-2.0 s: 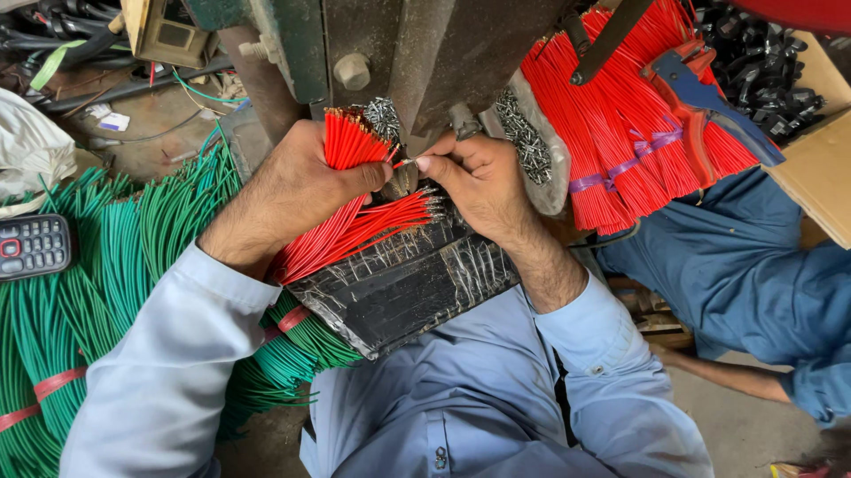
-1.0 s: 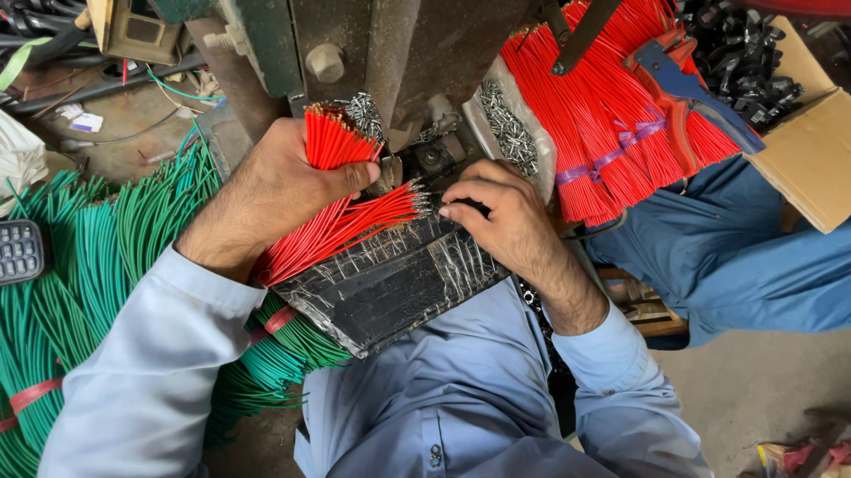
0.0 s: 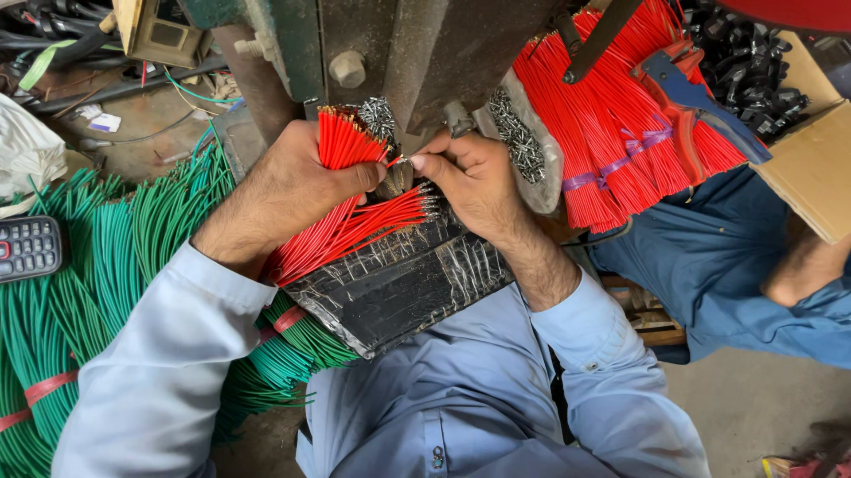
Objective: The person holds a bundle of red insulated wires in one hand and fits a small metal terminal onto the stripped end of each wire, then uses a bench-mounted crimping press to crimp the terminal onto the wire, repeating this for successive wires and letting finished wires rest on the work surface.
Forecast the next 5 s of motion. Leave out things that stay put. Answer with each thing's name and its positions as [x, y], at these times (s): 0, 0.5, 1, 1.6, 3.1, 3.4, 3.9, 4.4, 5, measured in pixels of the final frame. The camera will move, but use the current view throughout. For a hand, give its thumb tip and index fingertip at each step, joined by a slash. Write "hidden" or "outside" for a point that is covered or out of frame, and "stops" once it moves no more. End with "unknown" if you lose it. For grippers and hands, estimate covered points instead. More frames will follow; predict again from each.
small metal terminal: hidden hidden [472, 209] [470, 199] [414, 172] hidden hidden hidden hidden
small metal terminal: hidden hidden hidden hidden hidden [466, 201] [410, 159] [404, 161] hidden
right hand: [422, 158]/[418, 155] [419, 158]/[414, 157] [479, 201]/[467, 190] [481, 196]/[477, 183] [448, 188]/[442, 176] [478, 201]/[476, 190] [436, 157]/[431, 151] [416, 162]/[417, 161] [450, 186]/[445, 175]

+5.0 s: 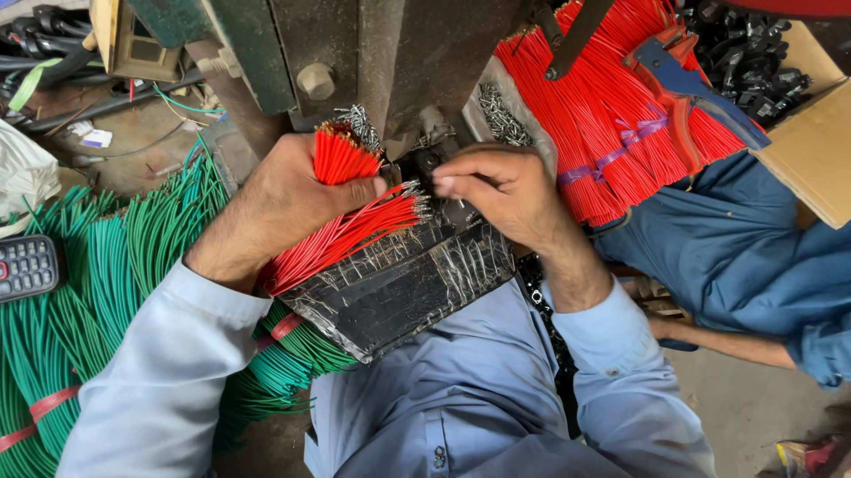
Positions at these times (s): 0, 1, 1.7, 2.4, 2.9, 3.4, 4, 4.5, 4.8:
small metal terminal: hidden hidden [468, 218] [398, 162] [391, 164] [403, 176] hidden hidden hidden
small metal terminal: hidden hidden hidden hidden hidden hidden [438, 157] [395, 162] hidden
right hand: [442, 187]/[437, 176] [408, 165]/[411, 163] [471, 218]/[466, 206] [410, 164]/[409, 158] [406, 165]/[408, 161] [474, 213]/[466, 200] [451, 160]/[444, 153] [408, 163]/[405, 158] [406, 164]/[405, 160]

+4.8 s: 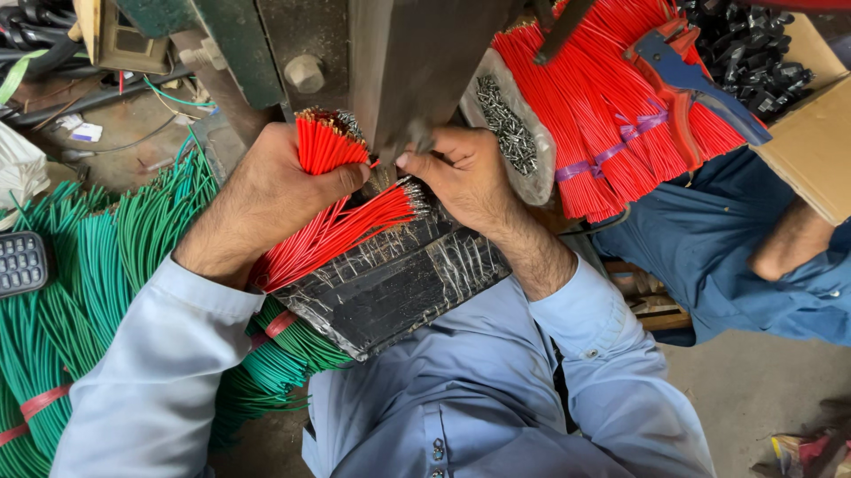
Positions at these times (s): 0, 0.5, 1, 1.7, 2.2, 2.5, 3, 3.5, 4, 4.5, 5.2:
small metal terminal: hidden hidden hidden [457, 195] [455, 166] [398, 153] [391, 161] hidden hidden hidden hidden
small metal terminal: hidden hidden hidden hidden hidden hidden hidden hidden [461, 179] [390, 158] [399, 171]
right hand: [402, 159]/[401, 155] [479, 146]/[471, 132] [516, 127]/[507, 123] [467, 198]/[466, 194] [467, 170]/[460, 158] [414, 153]/[409, 139] [404, 159]/[402, 156] [450, 176]/[440, 167] [459, 182]/[463, 175] [405, 158]/[404, 154] [447, 174]/[440, 164]

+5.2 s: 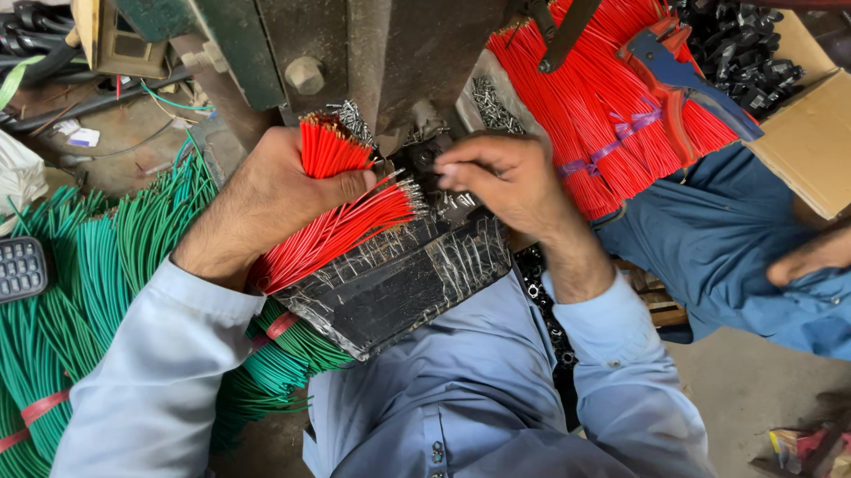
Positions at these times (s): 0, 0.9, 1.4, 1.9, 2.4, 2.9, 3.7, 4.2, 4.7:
small metal terminal: hidden hidden hidden [442, 195] [396, 156] [392, 162] hidden hidden hidden
right hand: [446, 174]/[439, 165] [407, 159]/[404, 154] [403, 161]/[403, 158] [446, 196]/[452, 184] [411, 160]/[408, 152] [402, 158]/[401, 155] [456, 188]/[455, 181] [406, 159]/[405, 153] [401, 162]/[401, 158]

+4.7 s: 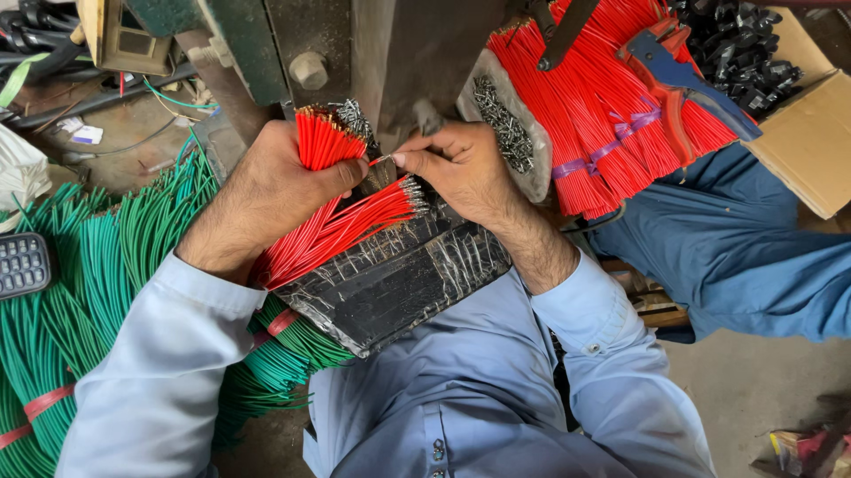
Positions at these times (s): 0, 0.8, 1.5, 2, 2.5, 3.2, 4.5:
small metal terminal: hidden [454, 194] [398, 153] [391, 160] [399, 171] hidden hidden
small metal terminal: hidden hidden hidden hidden hidden [395, 153] [399, 172]
right hand: [402, 160]/[402, 157] [463, 196]/[465, 188] [412, 155]/[410, 149] [403, 157]/[403, 155] [445, 187]/[438, 176] [410, 154]/[411, 150] [420, 178]/[411, 168]

